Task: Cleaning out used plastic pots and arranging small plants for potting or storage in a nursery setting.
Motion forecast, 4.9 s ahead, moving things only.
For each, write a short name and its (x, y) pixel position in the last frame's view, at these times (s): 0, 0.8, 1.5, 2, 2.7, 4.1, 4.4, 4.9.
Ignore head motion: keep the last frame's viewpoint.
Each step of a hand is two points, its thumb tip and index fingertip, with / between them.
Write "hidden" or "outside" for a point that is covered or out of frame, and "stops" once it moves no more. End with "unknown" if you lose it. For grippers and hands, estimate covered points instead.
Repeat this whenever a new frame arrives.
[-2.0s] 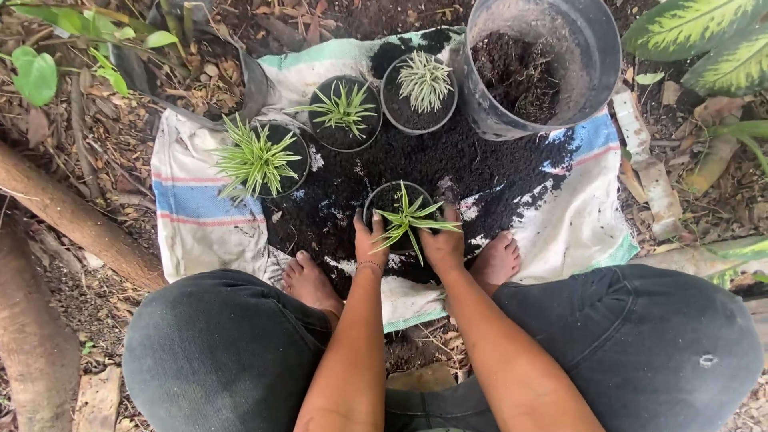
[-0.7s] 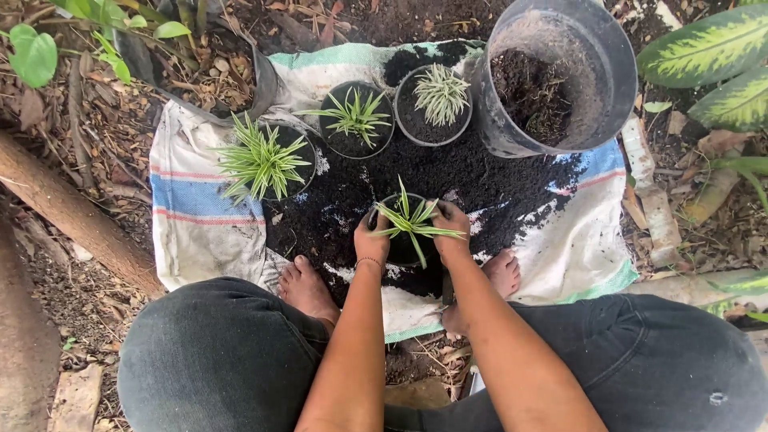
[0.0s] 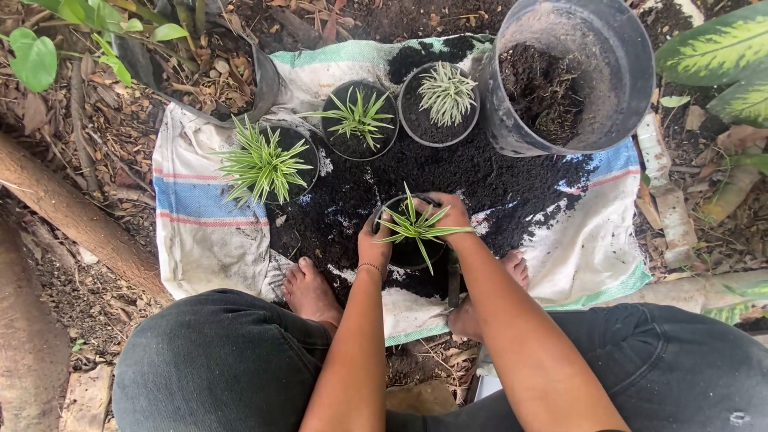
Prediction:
left hand: (395, 212)/(382, 214) (409, 272)/(407, 238) (398, 279)/(397, 232) (403, 277)/(399, 227) (400, 287)/(400, 236) (396, 204)/(383, 207) (343, 215)/(357, 213) (370, 233)/(361, 233)
right hand: (410, 206)/(417, 204) (414, 271)/(424, 237) (424, 265)/(423, 227) (421, 257)/(416, 223) (422, 274)/(414, 237) (426, 212)/(434, 215) (412, 255)/(432, 252) (422, 290)/(405, 257)

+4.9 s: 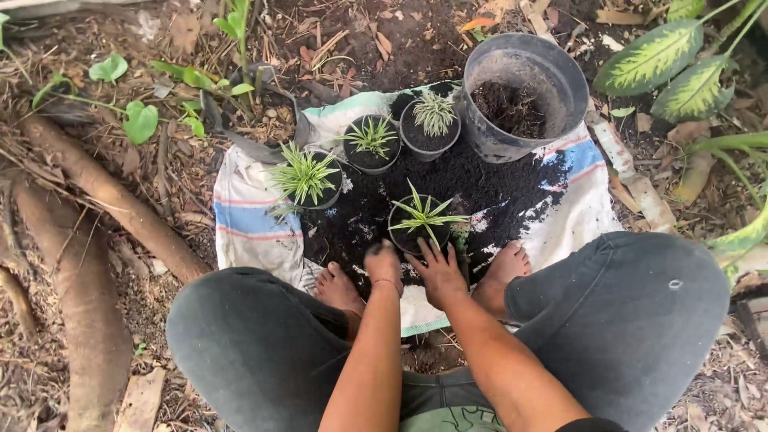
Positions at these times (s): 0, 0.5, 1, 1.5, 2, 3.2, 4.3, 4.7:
left hand: (380, 235)/(374, 241) (398, 279)/(395, 286) (414, 285)/(405, 282) (420, 260)/(417, 265) (417, 256)/(410, 252) (405, 273)/(398, 237) (464, 197)/(473, 158) (344, 198)/(305, 187)
right hand: (429, 284)/(412, 256) (433, 260)/(428, 245) (417, 243)/(432, 229) (450, 238)/(461, 237) (460, 235)/(455, 232) (425, 271)/(419, 248) (476, 164)/(429, 154) (503, 207)/(498, 208)

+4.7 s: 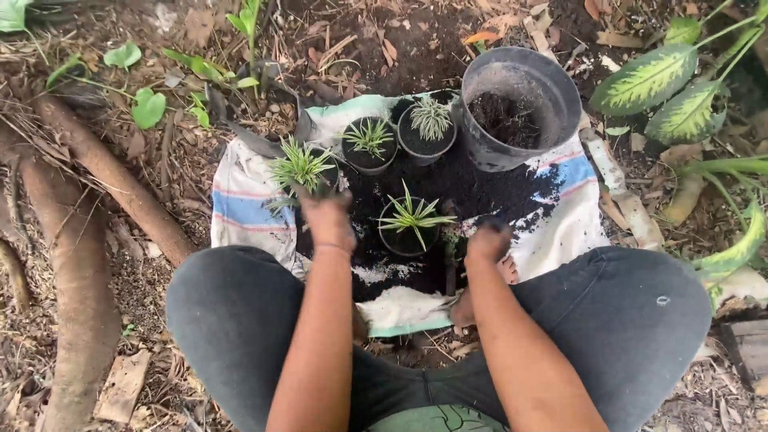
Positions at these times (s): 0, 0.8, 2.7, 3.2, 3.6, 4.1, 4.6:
left hand: (339, 194)/(303, 180) (397, 281)/(396, 242) (378, 259)/(365, 250) (404, 210)/(424, 173) (374, 254)/(353, 234) (386, 282)/(383, 239) (389, 274)/(385, 235)
right hand: (495, 219)/(491, 221) (413, 281)/(409, 242) (390, 262)/(394, 258) (446, 192)/(426, 172) (473, 236)/(495, 225) (428, 275)/(423, 242) (433, 241)/(428, 232)

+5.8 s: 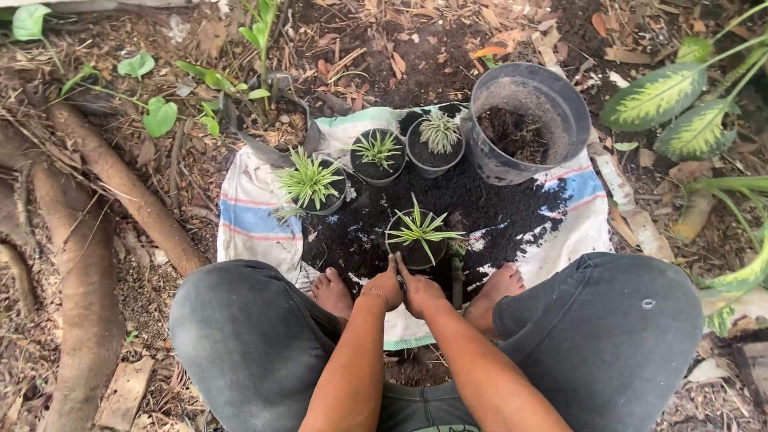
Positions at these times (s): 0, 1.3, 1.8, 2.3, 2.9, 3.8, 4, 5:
small black pot with long-leaved spider plant: (416, 238) (416, 238) (416, 238) (416, 238) (416, 238) (422, 249) (420, 247) (418, 183)
small black plastic pot: (377, 157) (377, 157) (377, 157) (377, 157) (377, 157) (377, 157) (377, 157) (395, 258)
small green spider plant clump: (377, 150) (377, 150) (377, 150) (377, 150) (377, 150) (377, 150) (377, 150) (398, 262)
left hand: (397, 288)/(392, 259) (391, 280)/(386, 256) (384, 262)/(368, 242) (390, 250)/(383, 254) (399, 237)/(387, 241) (376, 245)/(358, 244) (375, 214)/(364, 216) (386, 286)/(369, 273)
right hand: (409, 296)/(403, 254) (429, 288)/(418, 256) (445, 263)/(459, 265) (442, 252)/(447, 258) (416, 240)/(424, 242) (435, 274)/(430, 277) (440, 267)/(436, 269) (446, 203)/(462, 202)

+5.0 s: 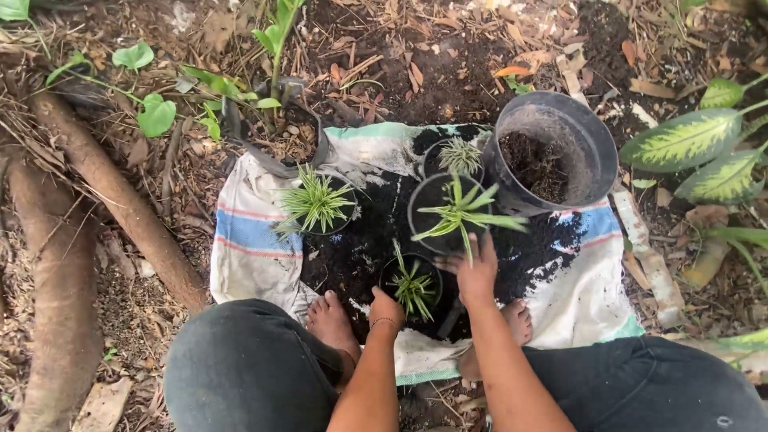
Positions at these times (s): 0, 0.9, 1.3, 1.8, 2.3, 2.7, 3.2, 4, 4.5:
small black pot with long-leaved spider plant: (450, 215) (393, 176) stops
small black plastic pot: (410, 286) (411, 289) (429, 284) (429, 284) (429, 284) (429, 284) (435, 290) (434, 300) (430, 293)
small green spider plant clump: (410, 288) (411, 297) (420, 271) (420, 271) (420, 271) (429, 291) (376, 267) (342, 276) (370, 258)
left hand: (391, 306)/(373, 289) (389, 299)/(371, 299) (366, 295)/(377, 305) (398, 261)/(443, 212) (402, 305)/(380, 263) (425, 289)/(426, 256) (394, 272)/(384, 269) (353, 275)/(344, 284) (375, 288)/(389, 308)
right hand: (474, 234)/(487, 231) (452, 229)/(457, 233) (486, 272)/(494, 281) (450, 263)/(449, 238) (507, 258)/(505, 247) (446, 302)/(460, 298) (442, 303)/(456, 298) (448, 312)/(448, 313) (442, 305)/(452, 299)

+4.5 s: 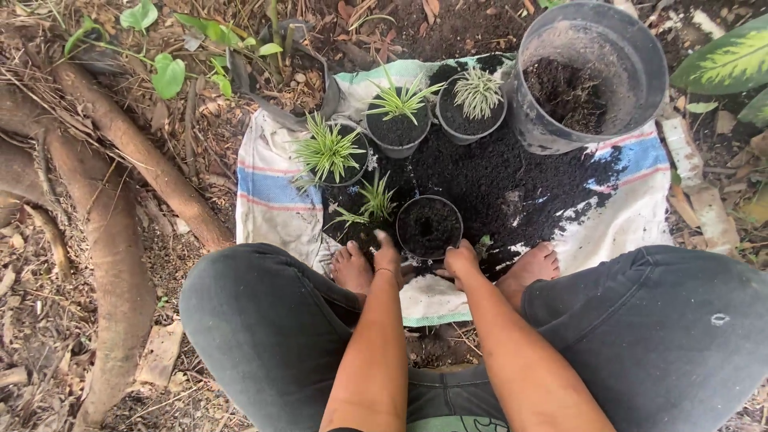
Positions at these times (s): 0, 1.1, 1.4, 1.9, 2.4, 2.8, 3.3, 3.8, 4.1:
small black plastic pot: (428, 227) (511, 242) (479, 236) (484, 232) (438, 234) (461, 223) (473, 219) (484, 207) (490, 202)
left hand: (380, 227)/(396, 250) (464, 198)/(434, 164) (475, 209)/(448, 166) (462, 196)/(473, 196) (420, 200)/(440, 198) (433, 196)/(453, 194) (438, 191)/(462, 189) (427, 174)/(457, 170) (436, 181)/(437, 186)
right hand: (448, 247)/(459, 243) (538, 211)/(503, 200) (512, 198)/(485, 204) (509, 195)/(532, 205) (448, 207)/(494, 186) (476, 201)/(519, 183) (490, 190)/(540, 179) (491, 182)/(545, 163) (497, 178)/(556, 151)

